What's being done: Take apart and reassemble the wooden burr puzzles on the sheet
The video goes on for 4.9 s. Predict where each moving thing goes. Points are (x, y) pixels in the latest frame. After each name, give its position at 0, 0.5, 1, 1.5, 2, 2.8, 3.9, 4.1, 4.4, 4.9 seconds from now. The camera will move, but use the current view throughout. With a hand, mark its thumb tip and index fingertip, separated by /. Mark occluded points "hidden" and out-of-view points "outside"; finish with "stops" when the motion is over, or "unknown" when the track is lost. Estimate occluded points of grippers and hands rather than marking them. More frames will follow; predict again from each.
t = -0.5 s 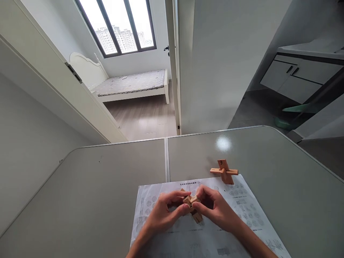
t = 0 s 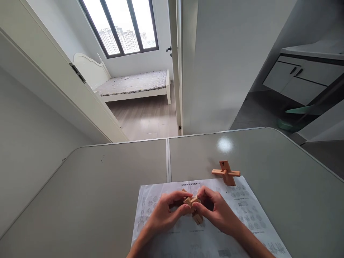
light wooden burr puzzle: (192, 206) (192, 209) (190, 204) (187, 198) (175, 184) (176, 185) (182, 190) (182, 190) (182, 191) (186, 195)
light notched wooden puzzle piece: hidden hidden hidden hidden (190, 198) (201, 193) (201, 196) (197, 193) (199, 196) (197, 201)
left hand: (192, 205)/(195, 199) (190, 200)/(194, 200) (201, 228)/(193, 194) (195, 216)/(189, 189) (184, 195)/(177, 177) (184, 196)/(178, 178) (191, 205)/(183, 182) (192, 205)/(184, 181) (192, 207)/(184, 182) (194, 213)/(186, 184)
right hand: (192, 202)/(201, 206) (192, 203)/(202, 210) (194, 197)/(205, 208) (197, 193)/(203, 207) (191, 203)/(191, 196) (201, 195)/(199, 197) (194, 207)/(196, 184) (194, 207)/(191, 182) (199, 207)/(193, 187) (200, 204)/(188, 196)

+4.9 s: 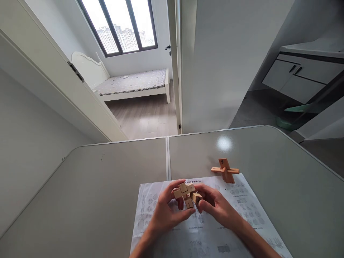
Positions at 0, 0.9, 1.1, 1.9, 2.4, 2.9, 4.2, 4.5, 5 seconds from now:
light wooden burr puzzle: (185, 193) (193, 203) (192, 203) (192, 202) (190, 205) (192, 201) (191, 200) (193, 203) (193, 196)
left hand: (194, 211)/(186, 183) (203, 228)/(197, 189) (200, 226)/(197, 190) (202, 223)/(194, 190) (189, 197)/(194, 197) (201, 220)/(194, 190) (198, 219)/(193, 189) (198, 218)/(195, 190) (195, 210)/(192, 182)
right hand: (199, 202)/(188, 194) (198, 208)/(193, 197) (198, 210)/(193, 197) (200, 201)/(193, 196) (192, 212)/(190, 198) (198, 202)/(193, 194) (196, 194)/(199, 210) (197, 195)/(204, 213) (198, 190)/(205, 209)

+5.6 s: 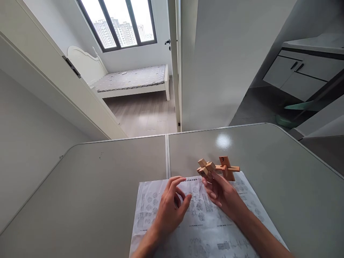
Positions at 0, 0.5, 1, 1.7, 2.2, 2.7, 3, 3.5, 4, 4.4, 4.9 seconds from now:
left hand: (188, 195)/(189, 183) (188, 195)/(190, 186) (188, 195)/(191, 187) (188, 195)/(191, 188) (189, 195)/(192, 190) (190, 196)/(194, 196) (191, 196)/(194, 197) (190, 197)/(193, 199) (187, 194)/(187, 201) (157, 177)/(161, 179) (137, 163)/(136, 163)
right hand: (210, 170)/(203, 177) (208, 173)/(202, 180) (209, 173)/(203, 179) (209, 173)/(205, 182) (207, 176)/(205, 187) (202, 185)/(201, 194) (202, 185)/(201, 194) (200, 184)/(200, 194) (198, 184)/(197, 193) stops

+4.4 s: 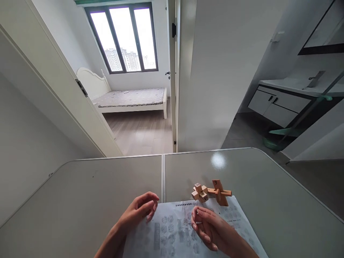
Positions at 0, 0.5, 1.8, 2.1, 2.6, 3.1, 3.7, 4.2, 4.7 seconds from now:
brown wooden cross puzzle: (219, 193) (219, 193) (219, 193) (219, 193) (220, 193) (220, 193) (224, 191) (214, 203) (195, 223)
left hand: (156, 201)/(159, 203) (136, 185)/(134, 185) (137, 185)/(135, 185) (138, 185)/(136, 185) (138, 185)/(136, 185) (138, 185)/(137, 185) (138, 185)/(137, 185) (140, 185)/(140, 187) (152, 193)/(153, 195)
right hand: (195, 210)/(195, 220) (195, 209)/(195, 219) (195, 209)/(195, 219) (197, 208)/(198, 221) (220, 192)/(218, 212) (226, 189)/(221, 200) (225, 191)/(224, 199) (208, 205)/(202, 222) (186, 229)/(185, 240)

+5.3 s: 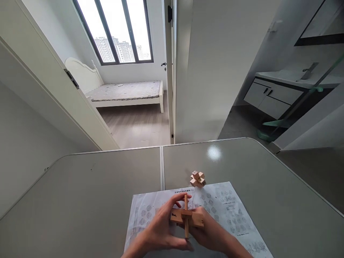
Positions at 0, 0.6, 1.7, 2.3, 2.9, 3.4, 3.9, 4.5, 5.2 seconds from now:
brown wooden cross puzzle: (187, 216) (186, 220) (179, 207) (180, 206) (181, 206) (181, 206) (178, 211) (182, 217) (181, 215)
left hand: (193, 257)/(187, 197) (193, 253)/(188, 200) (187, 226)/(181, 193) (185, 225)/(178, 192) (184, 222)/(179, 189) (185, 226)/(178, 189) (184, 232)/(177, 192) (192, 245)/(184, 196) (194, 250)/(181, 196)
right hand: (181, 224)/(184, 236) (181, 226)/(187, 238) (186, 206)/(181, 208) (186, 204)/(182, 206) (188, 200)/(183, 209) (188, 202)/(183, 209) (187, 207)/(180, 212) (188, 212)/(197, 229) (189, 209)/(196, 227)

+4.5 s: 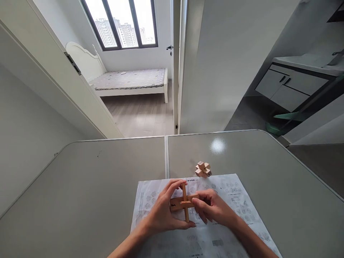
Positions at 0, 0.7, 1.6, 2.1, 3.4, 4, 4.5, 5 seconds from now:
brown wooden cross puzzle: (185, 203) (185, 201) (187, 201) (187, 196) (190, 191) (194, 182) (191, 185) (189, 189)
brown slotted wooden slat: hidden hidden hidden hidden (189, 212) (174, 192) (151, 185) (148, 183)
left hand: (194, 228)/(188, 184) (196, 233)/(185, 184) (198, 238)/(188, 183) (195, 223)/(194, 202) (193, 213)/(195, 210) (174, 188)/(177, 193) (159, 182)/(158, 186) (155, 179)/(154, 181)
right hand: (191, 199)/(199, 214) (192, 196)/(199, 213) (195, 196)/(199, 216) (194, 193)/(198, 210) (196, 187)/(199, 203) (202, 179)/(201, 194) (199, 182)/(199, 197) (196, 186)/(199, 200)

